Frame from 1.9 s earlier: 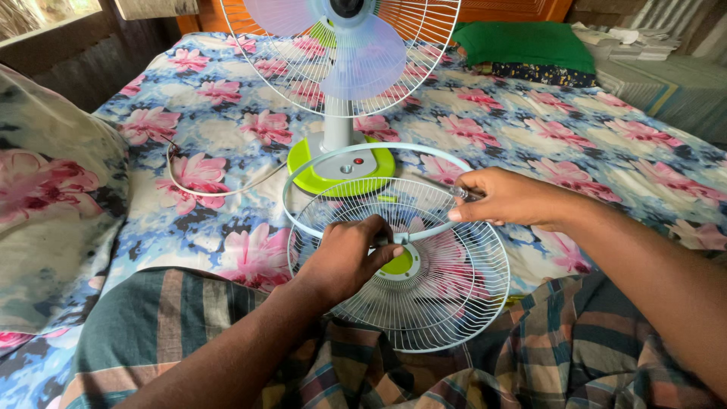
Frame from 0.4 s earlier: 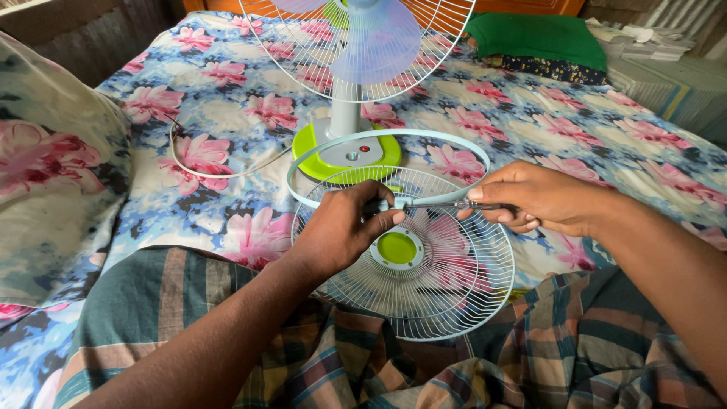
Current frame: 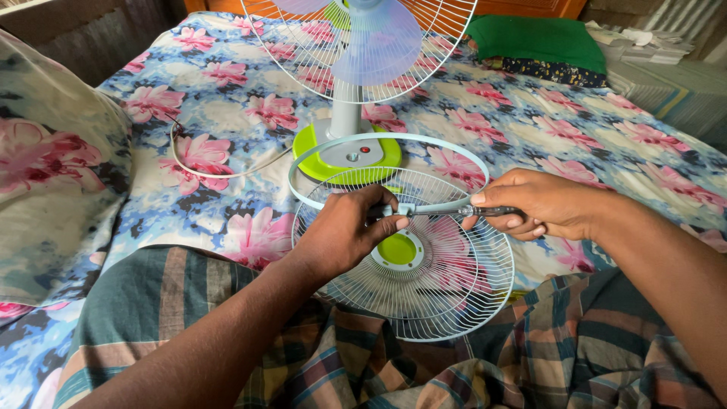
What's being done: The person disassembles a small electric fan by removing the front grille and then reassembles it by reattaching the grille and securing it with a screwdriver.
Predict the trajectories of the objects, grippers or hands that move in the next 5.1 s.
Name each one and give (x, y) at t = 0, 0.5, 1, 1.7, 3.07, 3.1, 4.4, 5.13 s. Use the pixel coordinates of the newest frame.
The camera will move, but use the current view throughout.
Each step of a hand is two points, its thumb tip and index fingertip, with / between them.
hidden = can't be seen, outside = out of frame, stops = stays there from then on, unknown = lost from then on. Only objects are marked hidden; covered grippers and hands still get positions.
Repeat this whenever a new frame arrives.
small screwdriver with dark handle: (470, 211) (470, 212) (472, 215) (460, 204) (446, 213) (446, 213) (450, 217) (447, 224)
left hand: (407, 224)/(389, 209) (406, 222)/(391, 204) (406, 225)/(392, 210) (399, 221)/(385, 210) (395, 230)/(377, 215) (395, 230)/(377, 215) (395, 231)/(377, 218) (396, 237)/(376, 224)
right hand: (476, 198)/(468, 229) (476, 199)/(471, 230) (474, 201)/(466, 231) (476, 210)/(463, 210) (453, 219)/(455, 213) (452, 215)/(453, 213) (453, 233)/(453, 221) (446, 238)/(458, 229)

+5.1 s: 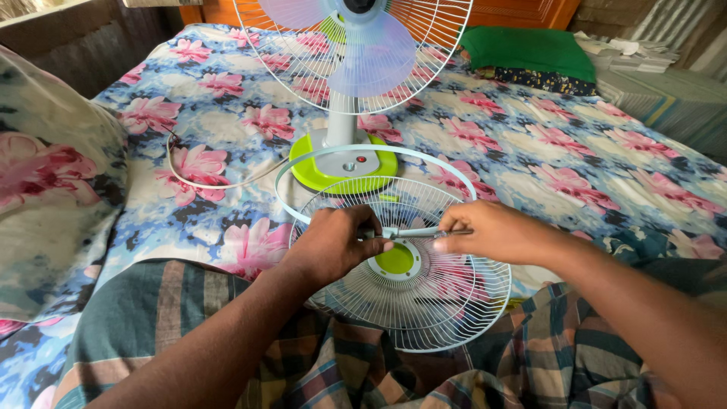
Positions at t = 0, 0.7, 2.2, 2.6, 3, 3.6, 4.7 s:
small screwdriver with dark handle: (442, 234) (442, 234) (440, 239) (440, 236) (439, 237) (433, 238) (421, 241)
right hand: (442, 247)/(453, 238) (441, 249)/(453, 237) (440, 251)/(444, 239) (437, 250)/(437, 237) (437, 249)/(434, 239) (435, 246)/(436, 242) (421, 249)/(425, 243)

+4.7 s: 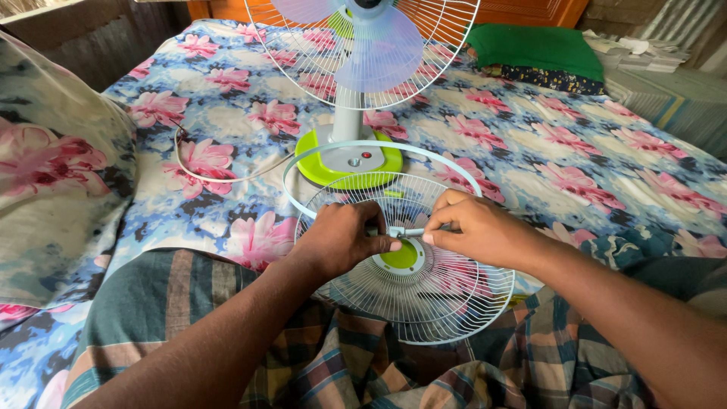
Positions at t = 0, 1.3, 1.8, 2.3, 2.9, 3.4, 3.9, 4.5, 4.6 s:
left hand: (398, 249)/(375, 235) (407, 254)/(382, 238) (405, 252)/(380, 238) (396, 242)/(389, 234) (399, 246)/(394, 240) (399, 247)/(394, 241) (398, 247)/(393, 242) (408, 220)/(392, 200) (404, 212)/(381, 177)
right hand: (427, 243)/(431, 237) (417, 252)/(427, 236) (417, 241)/(422, 234) (421, 237)/(430, 231) (421, 246)/(427, 239) (419, 249)/(426, 239) (419, 243)/(421, 237) (422, 223)/(425, 213) (421, 217)/(423, 210)

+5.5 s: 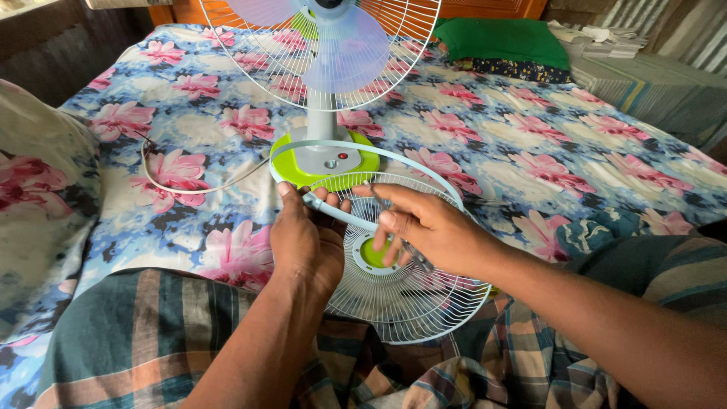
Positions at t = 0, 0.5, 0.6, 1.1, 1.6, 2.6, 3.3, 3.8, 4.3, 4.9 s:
small screwdriver with dark handle: (410, 249) (408, 241) (386, 225) (376, 248) (379, 235) (383, 225) (379, 227) (385, 239) (379, 233) (380, 230)
left hand: (278, 187)/(309, 188) (295, 189)/(316, 183) (292, 189)/(318, 184) (295, 191)/(319, 187) (293, 190)/(321, 185) (296, 192)/(314, 192) (302, 194)/(322, 198) stops
right hand: (386, 221)/(362, 193) (393, 228)/(372, 200) (394, 237)/(371, 217) (380, 259)/(365, 245) (382, 247)/(370, 233) (389, 235)/(378, 224) (384, 232)/(376, 240) (388, 231)/(365, 248) (384, 234)/(376, 238) (383, 236)/(377, 234)

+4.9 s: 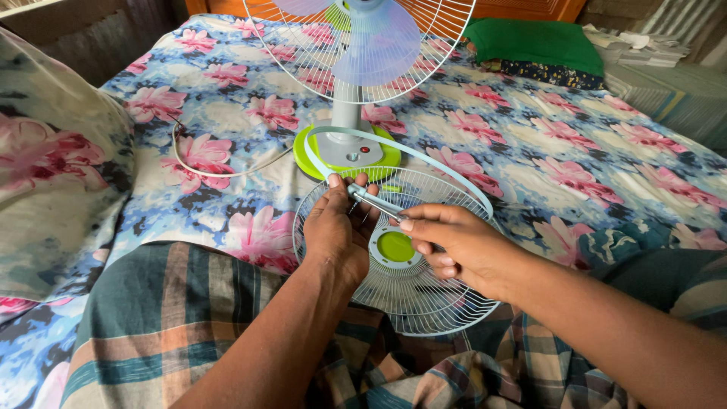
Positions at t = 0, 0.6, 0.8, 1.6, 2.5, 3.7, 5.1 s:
right hand: (409, 226)/(402, 225) (405, 226)/(396, 231) (412, 216)/(390, 230) (414, 218)/(392, 241) (402, 230)/(405, 236) stops

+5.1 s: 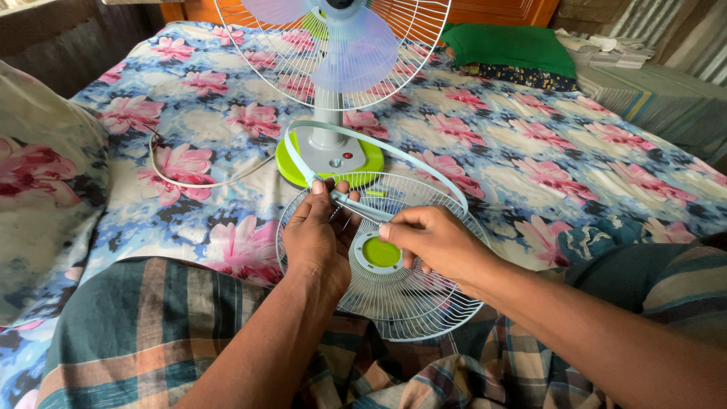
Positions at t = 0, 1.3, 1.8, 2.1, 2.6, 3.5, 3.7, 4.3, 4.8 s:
small screwdriver with dark handle: (383, 225) (385, 224) (386, 225) (388, 228) (389, 234) (390, 235) (394, 239) (397, 233) (397, 227)
left hand: (315, 185)/(332, 184) (319, 186)/(334, 183) (323, 185)/(336, 181) (325, 184)/(339, 180) (325, 184)/(339, 178) (333, 185)/(346, 180) (335, 187)/(347, 180) (352, 192)/(368, 191) (363, 192)/(381, 199)

